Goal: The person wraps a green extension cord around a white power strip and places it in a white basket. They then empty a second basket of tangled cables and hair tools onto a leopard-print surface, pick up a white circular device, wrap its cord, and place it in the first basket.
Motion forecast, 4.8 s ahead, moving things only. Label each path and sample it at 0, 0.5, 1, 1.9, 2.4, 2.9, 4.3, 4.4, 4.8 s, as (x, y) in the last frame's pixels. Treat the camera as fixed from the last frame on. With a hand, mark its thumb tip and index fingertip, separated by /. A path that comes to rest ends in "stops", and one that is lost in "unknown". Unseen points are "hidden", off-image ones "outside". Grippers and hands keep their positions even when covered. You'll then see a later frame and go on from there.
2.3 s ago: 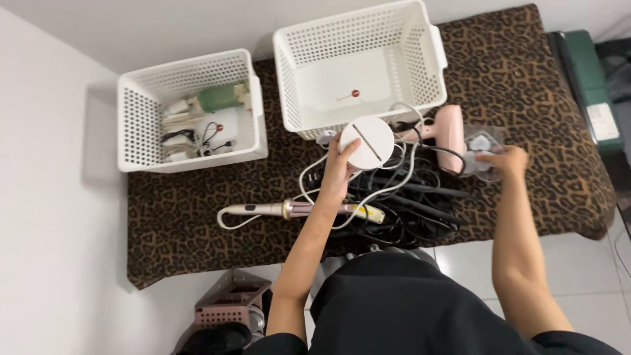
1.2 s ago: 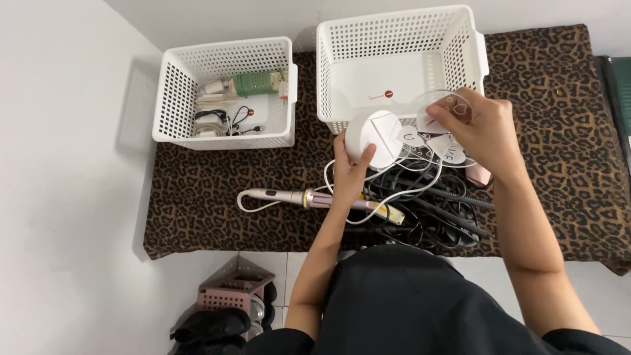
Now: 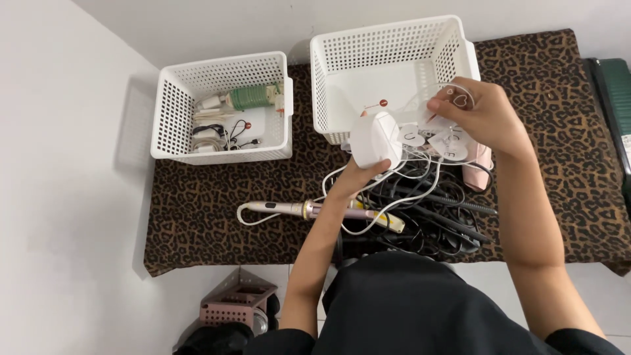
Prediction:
white round lamp base with cord: (376, 140) (347, 128) (313, 131) (276, 142) (273, 145) (296, 131) (373, 162) (367, 157) (351, 141)
clear acrylic heart panel: (441, 126) (346, 74) (307, 65) (265, 79) (275, 86) (322, 80) (439, 165) (432, 155) (382, 98)
left hand: (391, 164)/(372, 127) (327, 134)/(342, 112) (292, 135)/(312, 117) (243, 149)/(272, 121) (251, 155)/(266, 133) (297, 132)/(297, 121) (363, 169)/(372, 152) (353, 163)/(366, 149) (341, 143)/(350, 128)
right hand: (434, 103)/(438, 108) (393, 140)/(377, 117) (398, 169)/(406, 165) (407, 99)/(402, 120) (382, 96)/(378, 121) (542, 112)/(557, 123) (418, 127)/(418, 127) (425, 139)/(417, 124) (414, 160)/(410, 156)

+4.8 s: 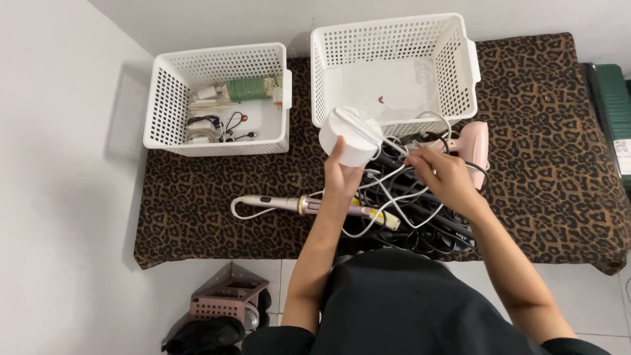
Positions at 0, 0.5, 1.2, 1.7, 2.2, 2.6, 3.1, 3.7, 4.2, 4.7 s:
white round lamp base with cord: (350, 137) (333, 134) (343, 129) (328, 128) (323, 130) (338, 118) (375, 145) (385, 165) (380, 161) (340, 134)
clear acrylic heart panel: (383, 94) (365, 86) (355, 66) (336, 62) (354, 75) (390, 92) (425, 167) (444, 207) (453, 195) (395, 96)
left hand: (340, 138)/(349, 123) (336, 135)/(313, 121) (319, 134)/(344, 109) (309, 131)/(325, 105) (332, 133)/(309, 113) (365, 135)/(314, 96) (385, 168)/(370, 115) (384, 188)/(392, 134) (375, 180)/(384, 130) (335, 139)/(339, 124)
right hand: (413, 157)/(409, 153) (416, 174)/(417, 166) (428, 170)/(429, 187) (420, 163)/(419, 149) (417, 168)/(412, 171) (433, 167)/(421, 161) (457, 137)/(459, 117) (451, 112)/(449, 118) (421, 123)/(421, 130) (404, 153)/(395, 156)

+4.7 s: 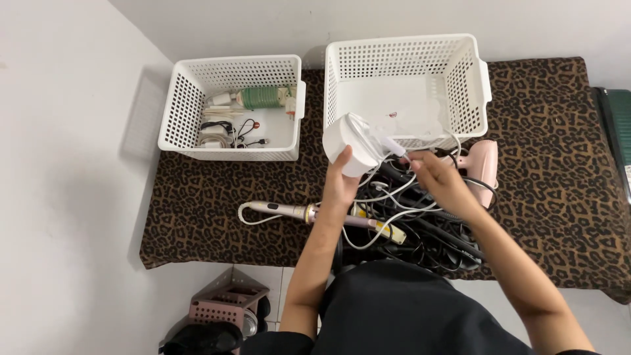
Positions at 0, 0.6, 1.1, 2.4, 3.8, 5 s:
white round lamp base with cord: (352, 145) (348, 143) (370, 136) (393, 174) (358, 148) (350, 150)
clear acrylic heart panel: (409, 110) (393, 105) (426, 122) (461, 211) (410, 106) (399, 108)
left hand: (348, 150)/(351, 136) (362, 143)/(323, 129) (396, 151)/(347, 115) (391, 198)/(397, 141) (357, 152)/(347, 133) (363, 155)/(327, 133)
right hand: (416, 167)/(406, 169) (412, 192)/(419, 187) (429, 196)/(429, 186) (459, 112)/(454, 107) (417, 180)/(422, 171) (432, 168)/(431, 155)

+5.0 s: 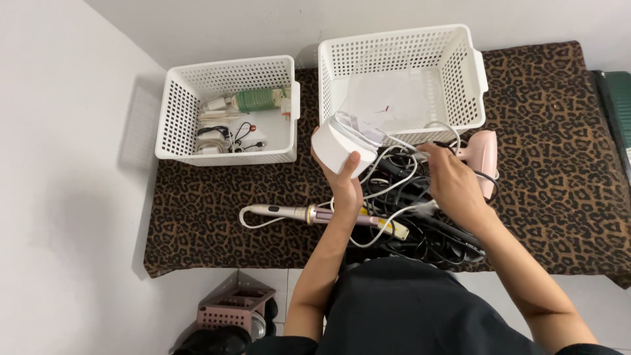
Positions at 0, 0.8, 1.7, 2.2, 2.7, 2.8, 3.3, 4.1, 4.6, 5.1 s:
white round lamp base with cord: (343, 147) (347, 149) (354, 140) (372, 140) (381, 167) (374, 155) (365, 140) (400, 99) (360, 81) (351, 79)
clear acrylic heart panel: (389, 102) (399, 99) (409, 98) (422, 152) (458, 196) (453, 154) (406, 92) (450, 54) (372, 66) (358, 64)
left hand: (356, 152)/(319, 131) (356, 157)/(332, 135) (375, 147)/(325, 123) (395, 166)/(361, 111) (377, 190)/(385, 134) (369, 172)/(378, 134) (370, 150)/(357, 125) (390, 119)/(354, 90) (332, 104)/(320, 68) (331, 96)/(318, 63)
right hand: (425, 160)/(424, 148) (408, 167)/(402, 173) (419, 172)/(427, 168) (438, 174)/(448, 164) (432, 127)/(424, 121) (424, 125)/(418, 117) (407, 144)/(399, 127) (432, 99)/(432, 91) (380, 80)/(376, 74) (365, 77)/(373, 59)

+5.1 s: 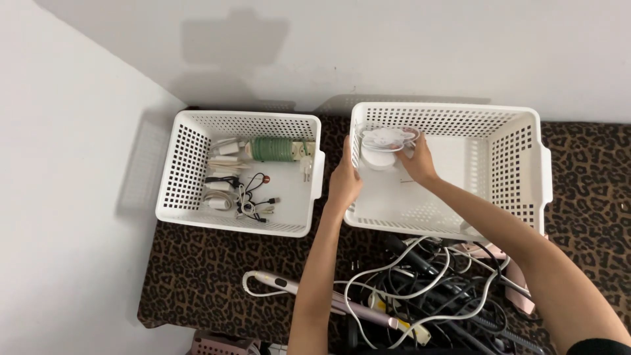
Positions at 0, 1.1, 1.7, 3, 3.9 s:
white round lamp base with cord: (380, 153) (379, 188) stops
clear acrylic heart panel: (390, 137) (383, 166) stops
cream and pink curling iron: (329, 298) (329, 298) (329, 298) (295, 270) (298, 275)
left hand: (354, 174)/(345, 136) (398, 311)/(393, 285) (389, 304)/(384, 287) (334, 260)/(332, 243) (391, 336)/(406, 281)
right hand: (396, 149)/(408, 130) (467, 295)/(471, 279) (438, 330)/(453, 300) (451, 332)/(459, 319) (447, 312)/(482, 275)

